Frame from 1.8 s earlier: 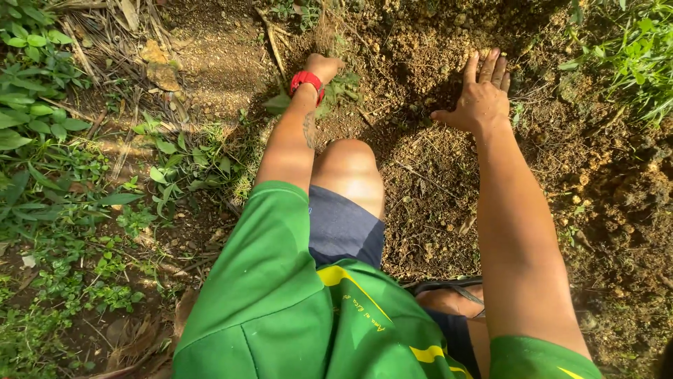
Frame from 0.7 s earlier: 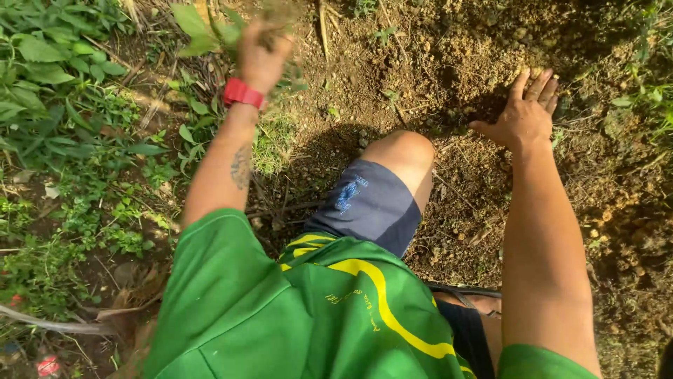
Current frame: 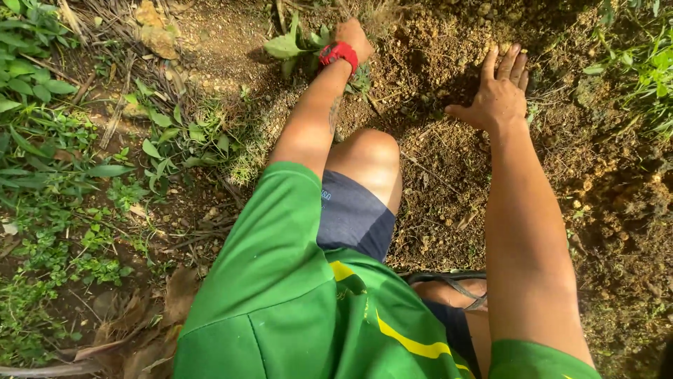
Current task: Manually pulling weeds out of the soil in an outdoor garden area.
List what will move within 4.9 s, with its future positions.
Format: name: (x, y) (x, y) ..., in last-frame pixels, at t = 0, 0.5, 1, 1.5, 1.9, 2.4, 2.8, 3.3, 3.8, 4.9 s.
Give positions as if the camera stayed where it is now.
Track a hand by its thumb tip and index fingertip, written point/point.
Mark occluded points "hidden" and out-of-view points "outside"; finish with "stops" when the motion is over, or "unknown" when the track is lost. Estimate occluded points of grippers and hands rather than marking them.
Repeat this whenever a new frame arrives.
broad-leaved weed bunch with fibrous roots: (319, 44) (312, 60) (312, 65) (315, 70) (197, 52) (189, 137) hidden hidden hidden hidden
left hand: (357, 40)/(358, 39) (351, 76)/(346, 70) (349, 87)/(349, 86) (343, 87)/(342, 87) (219, 64)/(195, 36) (169, 107)/(153, 95) (377, 34)/(385, 30) (521, 97)/(546, 81) (507, 125)/(549, 87) (624, 166)/(622, 162)
right hand: (446, 112)/(498, 44) (443, 113)/(497, 43) (441, 111)/(495, 42) (444, 112)/(496, 43) (437, 105)/(486, 40) (433, 108)/(481, 39) (464, 99)/(500, 52) (610, 162)/(621, 163) (672, 239)/outside outside

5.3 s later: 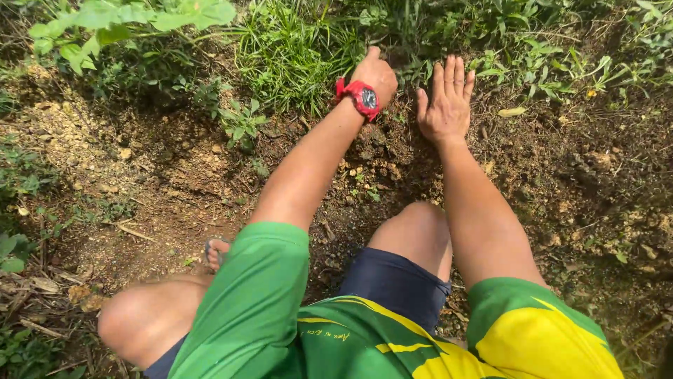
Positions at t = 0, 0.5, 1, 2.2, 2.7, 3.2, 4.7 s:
leafy weed bunch with long taproot: (379, 51) (369, 89) (372, 86) (385, 73) (385, 70) (383, 76) (352, 77)
left hand: (385, 90)/(376, 89) (385, 99)/(383, 111) (378, 100)/(379, 114) (382, 98)/(380, 99) (378, 100)/(372, 98) (372, 110)/(369, 110) (341, 82)/(342, 82)
right hand: (423, 90)/(442, 63) (420, 93)/(441, 66) (418, 86)/(440, 57) (399, 77)/(389, 80) (400, 74)/(390, 84) (395, 80)/(384, 91) (435, 85)/(472, 66)

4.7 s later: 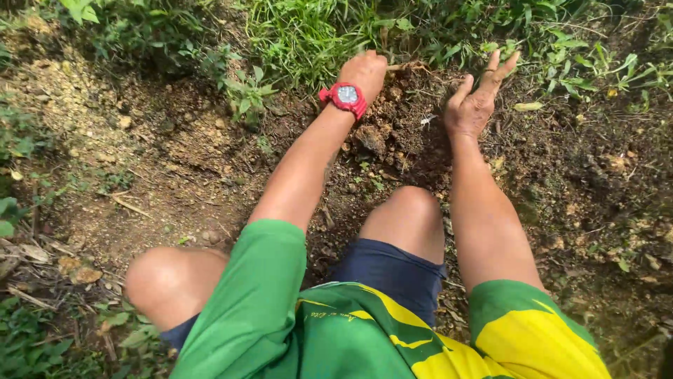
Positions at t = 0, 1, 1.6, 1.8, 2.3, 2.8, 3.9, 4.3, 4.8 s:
leafy weed bunch with long taproot: (387, 63) (427, 50) (424, 80) (404, 55) (457, 11) outside (313, 79) (265, 113) (208, 88)
left hand: (376, 68)/(376, 68) (427, 49)/(434, 37) (426, 92)/(422, 95) (394, 61)/(396, 51) (466, 21)/(460, 20) (449, 19)/(444, 14) unknown
right hand: (474, 78)/(518, 60) (489, 85)/(523, 65) (498, 87)/(534, 67) (500, 87)/(533, 71) (499, 98)/(538, 76) (492, 103)/(527, 81) (493, 95)/(530, 75) stops

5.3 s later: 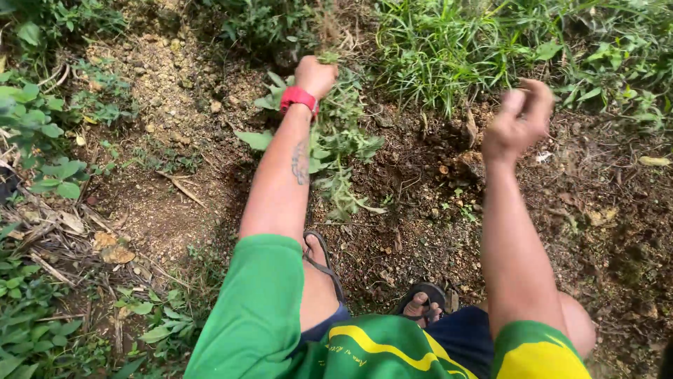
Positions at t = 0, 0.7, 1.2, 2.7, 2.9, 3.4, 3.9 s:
leafy weed bunch with long taproot: (331, 126) (287, 112) (297, 159) (239, 251) (268, 235) (333, 188) (325, 206)
small-leaved weed with soil-covered roots: hidden (348, 22) (348, 83) (360, 84) (359, 89) (355, 123) (338, 106)
left hand: (334, 66)/(332, 69) (325, 73)/(326, 73) (334, 142)/(336, 145) (210, 218)/(215, 218) (250, 193)/(255, 193) (312, 150)/(319, 157) (312, 158)/(305, 161)
right hand: (513, 91)/(521, 81) (351, 24)/(348, 34) (356, 87)/(346, 92) (352, 79)/(336, 84) (365, 84)/(354, 81) (366, 115)/(364, 127) (338, 112)/(340, 130)

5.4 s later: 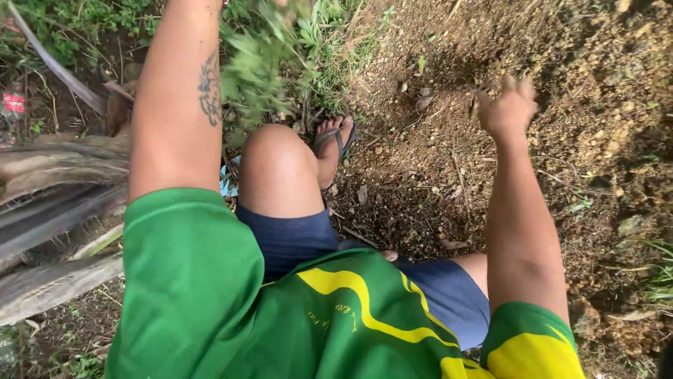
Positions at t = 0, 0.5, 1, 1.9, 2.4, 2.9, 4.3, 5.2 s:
light green long-leaved weed: hidden hidden hidden hidden hidden hidden outside (575, 129)
right hand: (475, 95)/(505, 79) (496, 120)/(523, 90) (514, 139)/(553, 111) (544, 159)/(555, 156) unknown

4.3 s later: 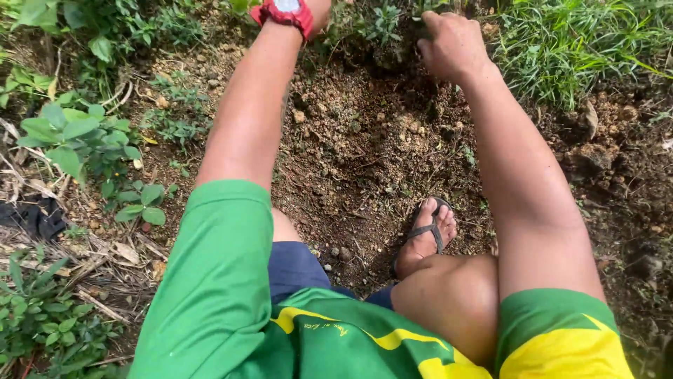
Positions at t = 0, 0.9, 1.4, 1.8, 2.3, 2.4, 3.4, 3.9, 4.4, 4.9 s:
light green long-leaved weed: (321, 23) (373, 145) (475, 136) (481, 139) (489, 137) (498, 132) (487, 139) (497, 140) (509, 85) (508, 94)
wispy weed tuft with fine roots: hidden (337, 40) (337, 37) (348, 40) (366, 63) (371, 72) (430, 80) (460, 52) (447, 36) (428, 38)
left hand: (325, 8)/(323, 9) (374, 83)/(379, 80) (367, 42)/(364, 7) (367, 46)/(357, 54) (366, 74)/(371, 91) (369, 84)/(375, 100) (419, 84)/(408, 82) (433, 31)/(433, 29) (422, 34)/(429, 22) (393, 39)/(404, 18)
right hand: (423, 51)/(428, 35) (387, 70)/(383, 96) (451, 86)/(470, 102) (444, 96)/(465, 105) (444, 97)/(464, 101) (446, 97)/(464, 98) (434, 102)/(446, 90) (439, 106)/(456, 106) (446, 83)/(448, 65) (472, 60)/(479, 66)

